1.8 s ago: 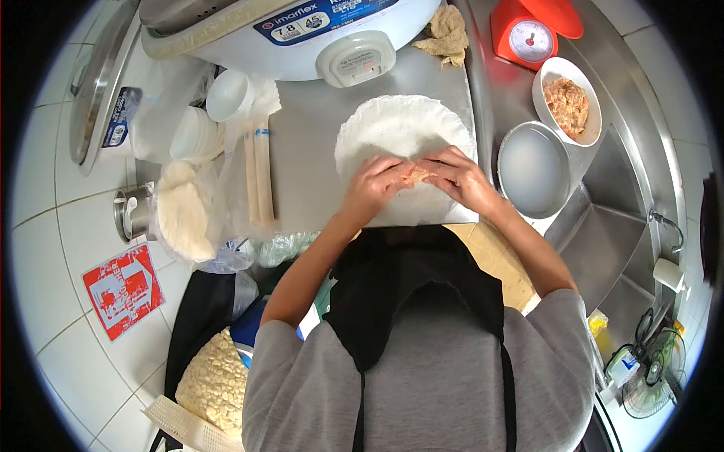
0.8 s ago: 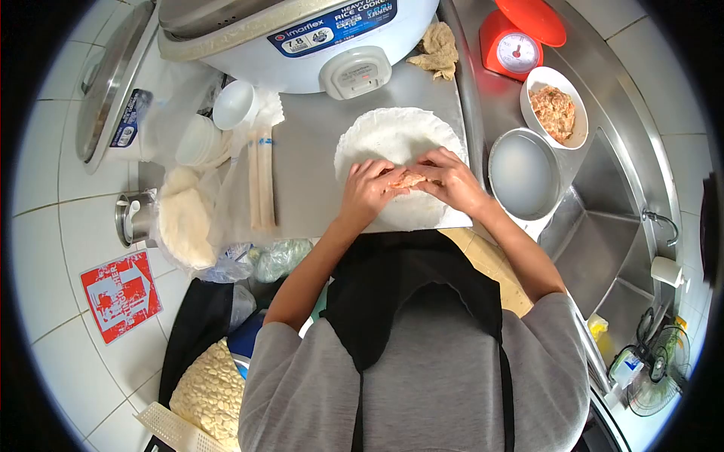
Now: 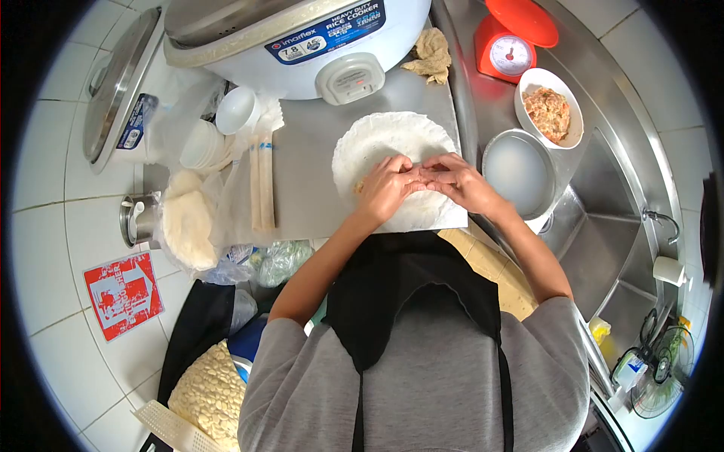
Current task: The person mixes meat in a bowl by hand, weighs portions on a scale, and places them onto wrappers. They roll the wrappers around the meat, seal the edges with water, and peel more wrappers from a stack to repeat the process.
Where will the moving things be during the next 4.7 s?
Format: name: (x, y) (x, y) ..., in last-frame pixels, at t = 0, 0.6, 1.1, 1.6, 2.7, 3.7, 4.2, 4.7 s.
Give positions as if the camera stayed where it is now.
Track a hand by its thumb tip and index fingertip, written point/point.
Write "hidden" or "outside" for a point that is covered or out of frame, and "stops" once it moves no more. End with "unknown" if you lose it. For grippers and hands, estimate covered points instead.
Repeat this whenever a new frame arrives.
log of minced meat filling: (407, 179) (418, 179) (419, 180) (415, 182) (376, 192) (385, 189) stops
left hand: (421, 188)/(419, 170) (427, 185)/(429, 167) (421, 192)/(415, 169) (416, 191)/(416, 171) (368, 201)/(374, 180) (339, 205)/(338, 194) (339, 205)/(338, 193) (347, 203)/(346, 198)
right hand: (431, 188)/(421, 167) (436, 186)/(429, 168) (427, 191)/(425, 165) (428, 189)/(421, 171) (383, 198)/(382, 181) (356, 205)/(355, 186) (347, 205)/(337, 184) (362, 207)/(355, 177)

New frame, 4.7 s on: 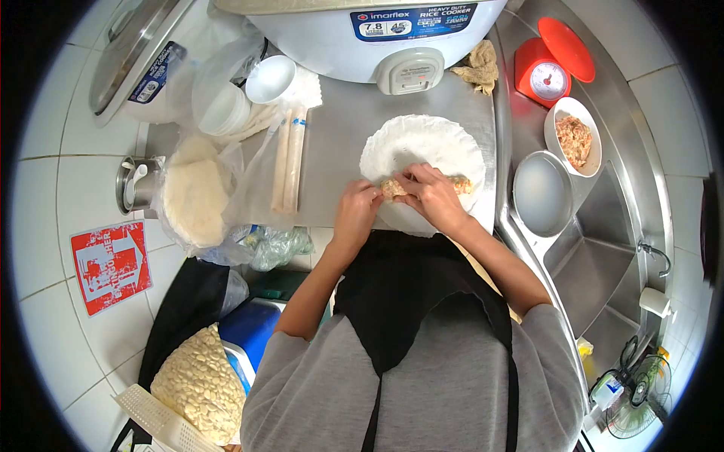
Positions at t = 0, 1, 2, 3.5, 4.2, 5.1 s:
log of minced meat filling: (421, 186) (437, 190) (442, 195) (417, 195) (431, 194) (424, 193)
left hand: (382, 196)/(381, 190) (425, 203)/(428, 175) (446, 207)/(446, 179) (397, 207)/(402, 182) (455, 203)/(458, 179) (394, 208)/(393, 179)
right hand: (398, 202)/(396, 171) (456, 194)/(454, 168) (461, 201)/(457, 181) (430, 207)/(428, 187) (466, 206)/(465, 182) (458, 201)/(456, 183)

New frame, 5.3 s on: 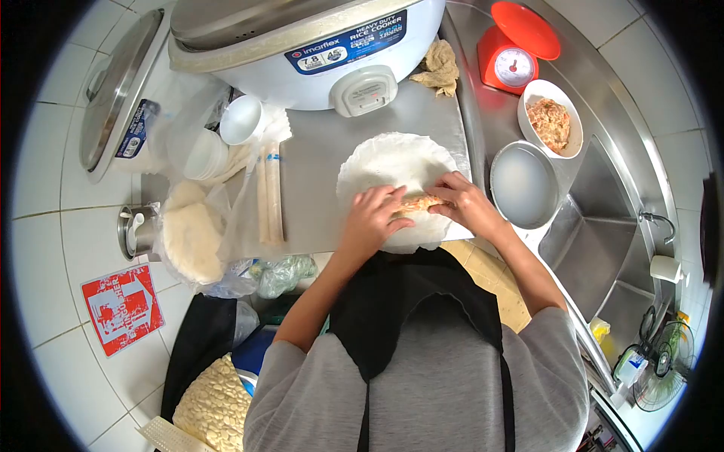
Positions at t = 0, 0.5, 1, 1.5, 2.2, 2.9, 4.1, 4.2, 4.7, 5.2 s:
round white spring roll wrapper: (399, 182) (399, 182) (399, 182) (399, 182) (399, 182) (399, 182) (407, 183) (408, 181) (406, 160) (410, 174)
log of minced meat filling: (413, 205) (411, 205) (407, 205) (410, 205) (410, 206) (416, 207) (409, 204) (409, 204) (415, 184) (405, 198)
left hand: (411, 221)/(406, 188) (433, 209)/(427, 190) (441, 208)/(438, 190) (380, 222)/(375, 200) (391, 219)/(386, 192) (414, 214)/(411, 194) (360, 229)/(361, 212) (365, 239)/(367, 230) (393, 202)/(388, 173) (399, 167)/(392, 162)
right hand: (435, 212)/(432, 191) (440, 209)/(434, 188) (460, 198)/(454, 182) (455, 210)/(444, 186) (443, 207)/(443, 179) (429, 213)/(422, 192) (443, 240)/(436, 233) (437, 222)/(434, 215) (446, 135)/(449, 135) (436, 202)/(432, 183)

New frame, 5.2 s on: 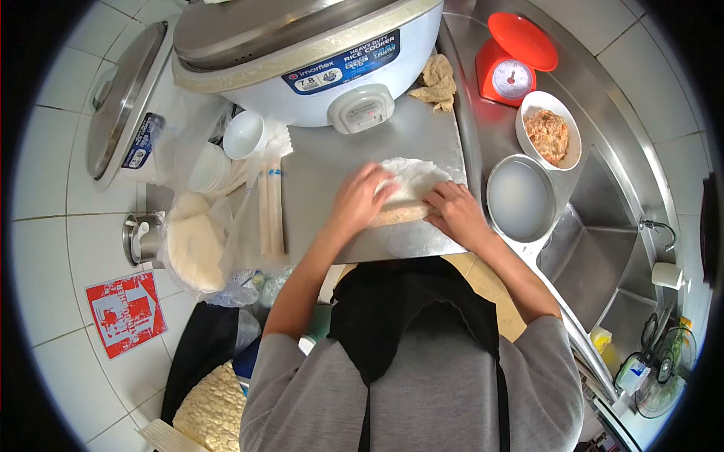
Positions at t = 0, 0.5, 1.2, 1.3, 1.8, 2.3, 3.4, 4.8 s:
left hand: (396, 184)/(389, 178) (410, 160)/(404, 162) (404, 160)/(404, 152) stops
right hand: (432, 217)/(428, 198) (414, 228)/(412, 210) (439, 210)/(437, 192) (440, 210)/(437, 193) (404, 213)/(402, 196) (374, 214)/(370, 204) (424, 215)/(420, 195) (420, 218)/(421, 199)

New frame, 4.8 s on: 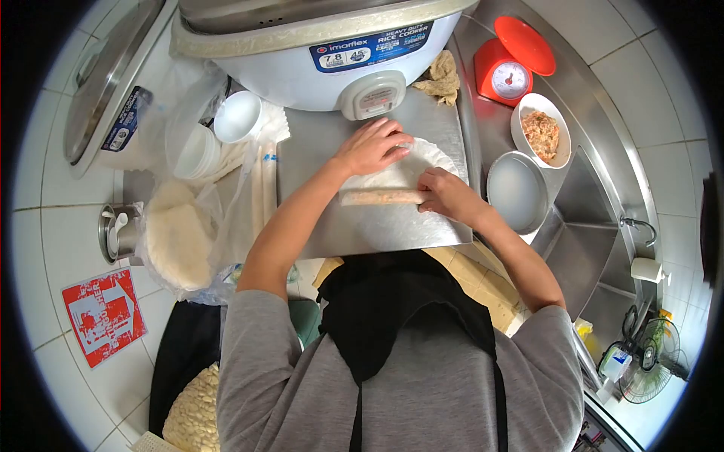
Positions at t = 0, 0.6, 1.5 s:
left hand: (406, 151)/(410, 140) (408, 149)/(423, 131) (379, 205)/(378, 192)
right hand: (425, 209)/(427, 190) (404, 211)/(402, 194) (384, 207)/(386, 193)

